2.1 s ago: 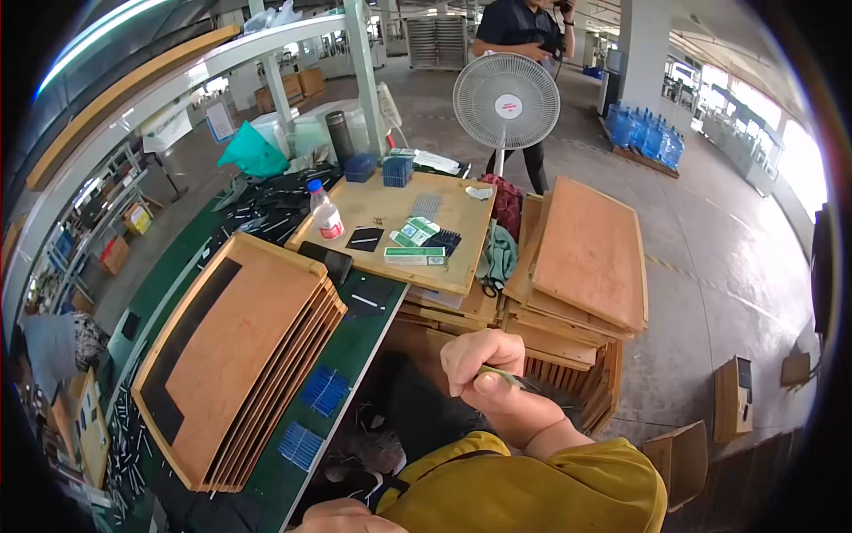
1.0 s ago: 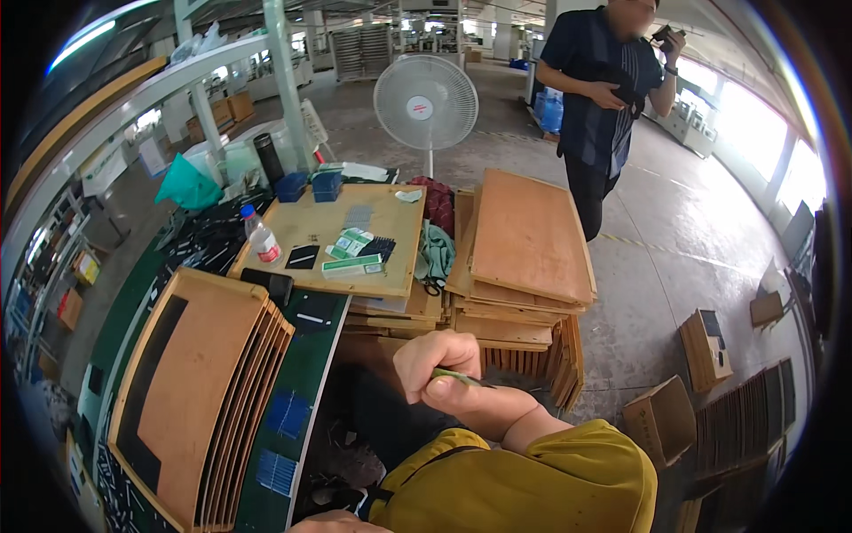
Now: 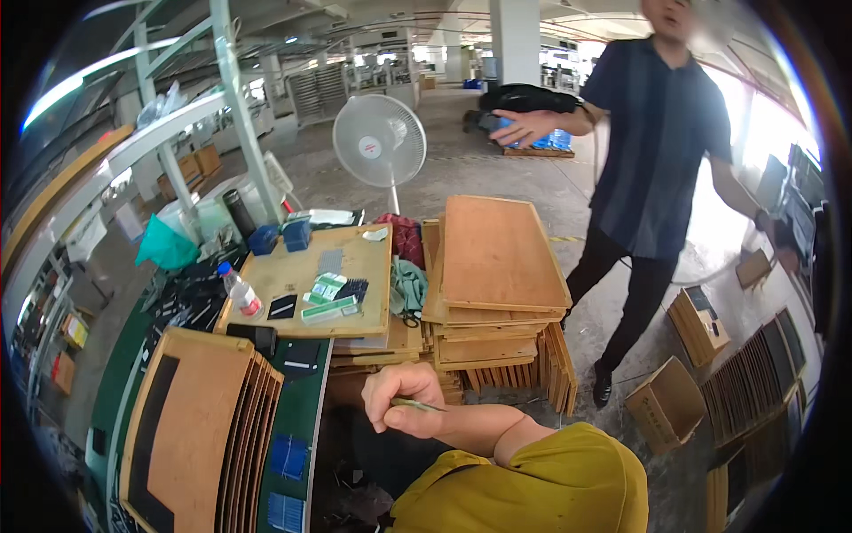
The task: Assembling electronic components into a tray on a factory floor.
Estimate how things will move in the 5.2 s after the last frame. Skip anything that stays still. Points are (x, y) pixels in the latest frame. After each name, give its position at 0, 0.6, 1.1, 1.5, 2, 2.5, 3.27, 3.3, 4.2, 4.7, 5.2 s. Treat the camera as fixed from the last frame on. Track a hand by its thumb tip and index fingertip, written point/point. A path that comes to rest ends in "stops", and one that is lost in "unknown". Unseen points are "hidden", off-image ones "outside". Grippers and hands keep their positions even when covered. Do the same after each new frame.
green-handled blade knife: (415, 404) (410, 408) (394, 414) (367, 419) (296, 478) (298, 487) (303, 496) (304, 494) (335, 503) (234, 468) (310, 501)
black square backing board: hidden hidden hidden hidden outside outside outside outside (310, 512) (195, 470) (278, 503)
left hand: outside outside outside outside outside outside outside outside (284, 527)/(288, 511) outside/(287, 520) (308, 519)/(310, 518)
right hand: (386, 419)/(380, 419) (383, 422)/(374, 422) (373, 431)/(365, 425) (353, 431)/(347, 422) (302, 495)/(273, 484) (317, 501)/(266, 494) (320, 507)/(271, 497) (321, 508)/(272, 498) (353, 517)/(290, 483) (235, 475)/(186, 418) (314, 505)/(268, 467)

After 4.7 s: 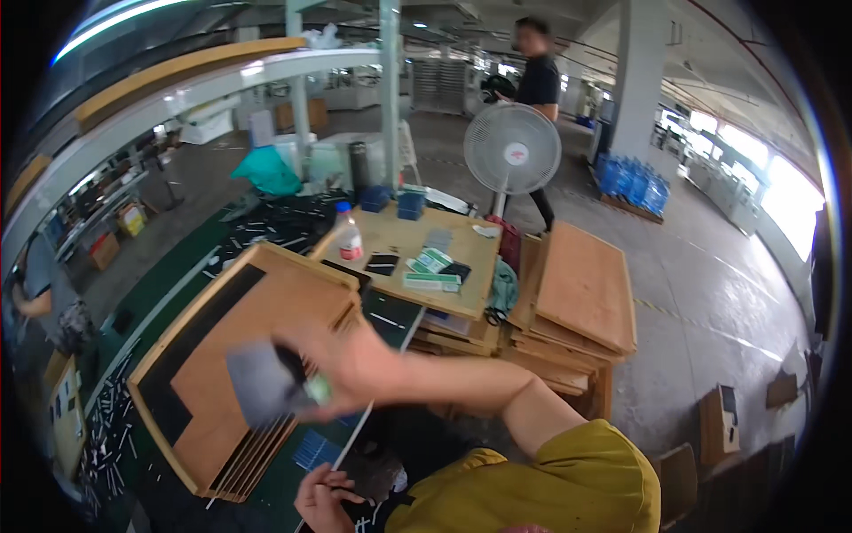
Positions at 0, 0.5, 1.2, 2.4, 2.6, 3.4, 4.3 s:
green-handled blade knife: (314, 392) (361, 450) (376, 441) (383, 441) (391, 429) (384, 461) (358, 405)
black square backing board: (266, 381) (326, 443) (343, 434) (350, 432) (357, 418) (345, 458) (301, 496)
left hand: (320, 481)/(323, 463) (353, 467)/(353, 467) (364, 454)/(374, 451) (375, 455)/(383, 452) (356, 466)/(362, 459) (320, 465)/(309, 443) (269, 514)/(260, 490)
right hand: (308, 400)/(286, 326) (360, 455)/(334, 404) (373, 441)/(353, 392) (380, 442)/(364, 392) (387, 435)/(374, 378) (393, 473)/(356, 417) (335, 437)/(310, 401)

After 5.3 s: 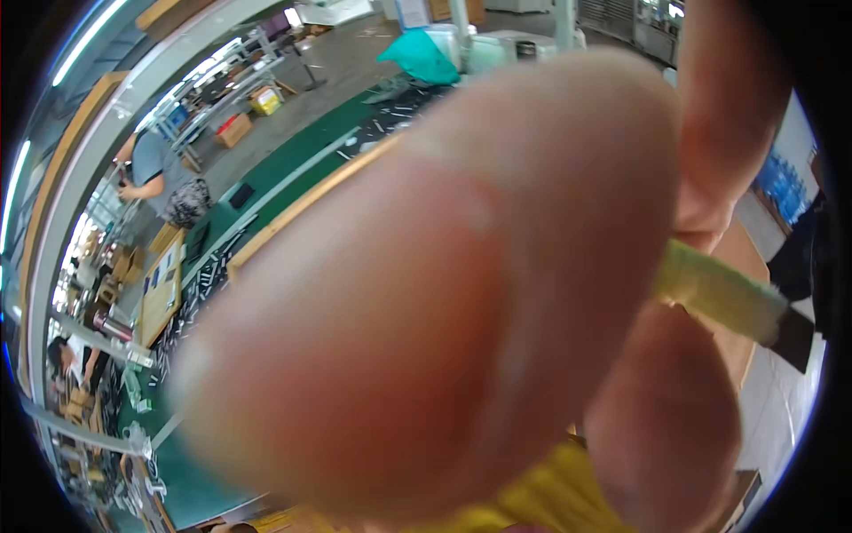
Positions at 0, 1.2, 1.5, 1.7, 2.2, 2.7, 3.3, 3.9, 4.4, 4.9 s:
green-handled blade knife: (726, 296) (435, 367) (435, 367) (435, 367) (433, 392) (440, 393) (438, 398) (435, 402) stops
black square backing board: hidden (356, 416) (353, 414) (350, 415) (387, 398) (391, 395) (399, 394) stops
blue solar cell string: (405, 380) (405, 380) (405, 380) (402, 379) (382, 404) (387, 399) stops
left hand: (331, 420)/(333, 397) (318, 428)/(322, 400) (314, 427)/(322, 400) (310, 429)/(320, 402) (340, 402)/(358, 375) (341, 395)/(365, 368) (368, 400)/(371, 367) stops
right hand: (591, 311)/(557, 117) (439, 389)/(399, 350) (435, 386)/(395, 351) (433, 387)/(394, 348) (417, 416)/(380, 352) (423, 412)/(394, 350) (425, 418)/(392, 345) (421, 428)/(390, 335) stops

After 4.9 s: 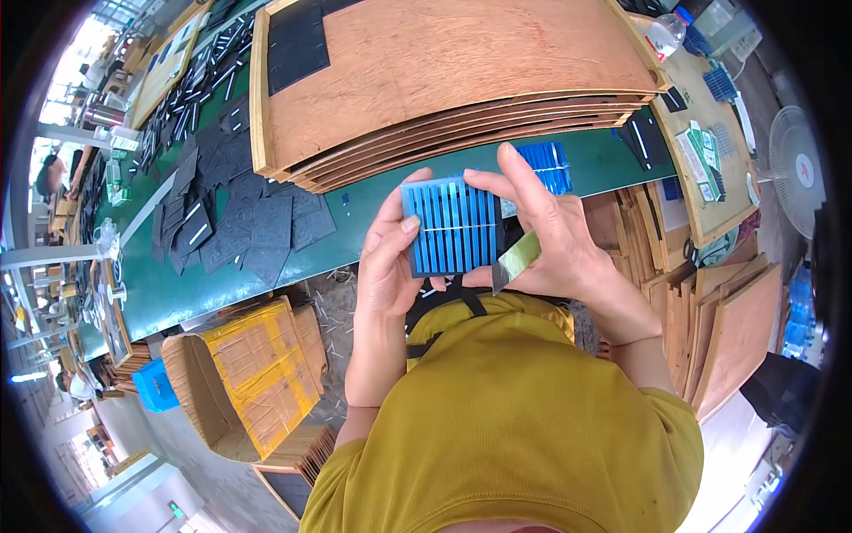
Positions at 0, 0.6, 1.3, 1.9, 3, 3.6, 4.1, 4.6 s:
green-handled blade knife: (516, 260) (532, 252) (541, 245) (518, 254) (531, 182) (529, 195) (575, 129) (563, 124)
black square backing board: (453, 228) (450, 227) (460, 225) (469, 228) (479, 248) (479, 247) (390, 231) (378, 233)
blue solar cell string: (451, 228) (449, 228) (459, 225) (470, 228) (481, 250) (482, 251) (541, 170) (531, 163)
left hand: (411, 221)/(420, 173) (405, 230)/(423, 174) (402, 213)/(431, 171) (415, 213)/(438, 171) (430, 217)/(463, 194) (437, 213)/(465, 190) (340, 222)/(363, 190) (325, 229)/(344, 195)
right hand: (466, 281)/(504, 140) (488, 278)/(499, 142) (494, 265)/(496, 146) (479, 280)/(471, 173) (509, 189)/(537, 170) (504, 223)/(535, 192) (561, 148)/(583, 121) (550, 146)/(578, 127)

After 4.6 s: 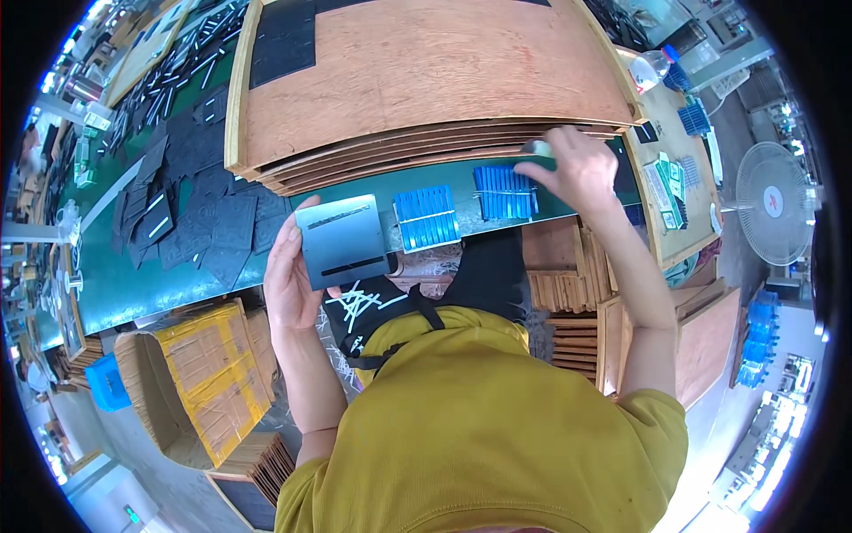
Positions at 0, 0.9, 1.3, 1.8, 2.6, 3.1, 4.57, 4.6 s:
green-handled blade knife: (538, 148) (464, 226) (472, 230) (473, 266) (482, 270) (476, 274) (491, 204) (489, 202)
black square backing board: (343, 241) (344, 239) (332, 229) (407, 231) (425, 235) (419, 237) (414, 224) (411, 222)
blue solar cell string: (427, 217) (427, 217) (425, 213) (416, 236) (424, 236) (418, 237) (415, 223) (412, 222)
left hand: (291, 232)/(313, 199) (285, 232)/(315, 200) (276, 229)/(302, 198) (340, 206)/(385, 182) (395, 229)/(401, 180) (383, 229)/(391, 182) (401, 235)/(374, 181) (402, 234)/(374, 179)
right hand: (522, 168)/(553, 152) (452, 247)/(434, 181) (453, 246)/(437, 183) (432, 279)/(451, 200) (438, 287)/(473, 163) (434, 287)/(465, 169) (449, 214)/(463, 217) (446, 215)/(461, 221)

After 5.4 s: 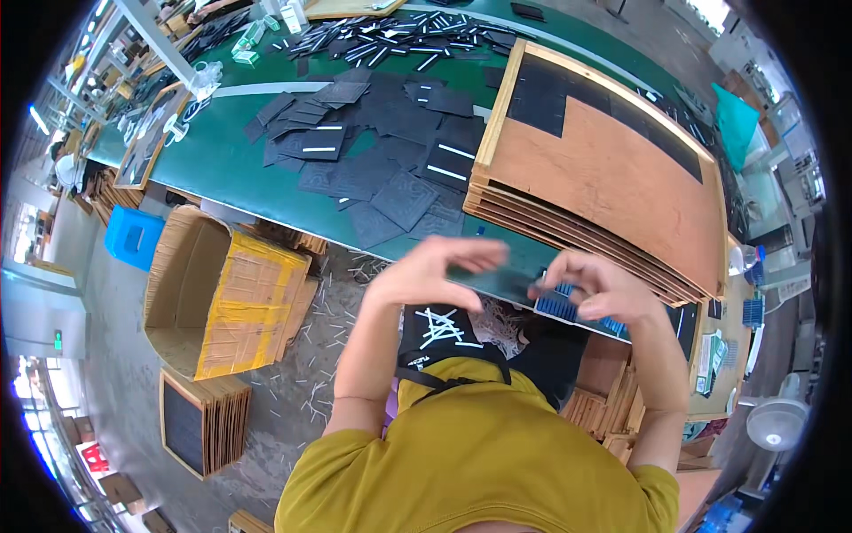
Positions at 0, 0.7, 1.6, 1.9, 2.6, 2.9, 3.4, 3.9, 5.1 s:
green-handled blade knife: (541, 284) (543, 145) (585, 311) (553, 346) (578, 309) (598, 330) (587, 338) (594, 343) (597, 314)
black square backing board: (506, 280) (525, 133) stops
black square backing board: (403, 200) (384, 202) (557, 310) (521, 261) (508, 267) (518, 271) (556, 293) (564, 301) (570, 305)
white tape liner strip: hidden hidden (539, 301) (514, 384) (518, 371) stops
left hand: (484, 304)/(498, 254) (371, 215)/(371, 208) (547, 288)/(547, 307) (498, 243)/(510, 256) (471, 241)/(489, 222) (486, 241)/(507, 232) (518, 243)/(550, 250) (548, 290)/(557, 254) (554, 319)/(558, 257)
right hand: (577, 313)/(550, 280) (532, 162)/(533, 127) (560, 320)/(595, 310) (536, 376)/(557, 335) (561, 323)/(576, 267) (564, 332)/(595, 272) (548, 336)/(601, 279) (554, 343)/(633, 262) (567, 317)/(613, 243)

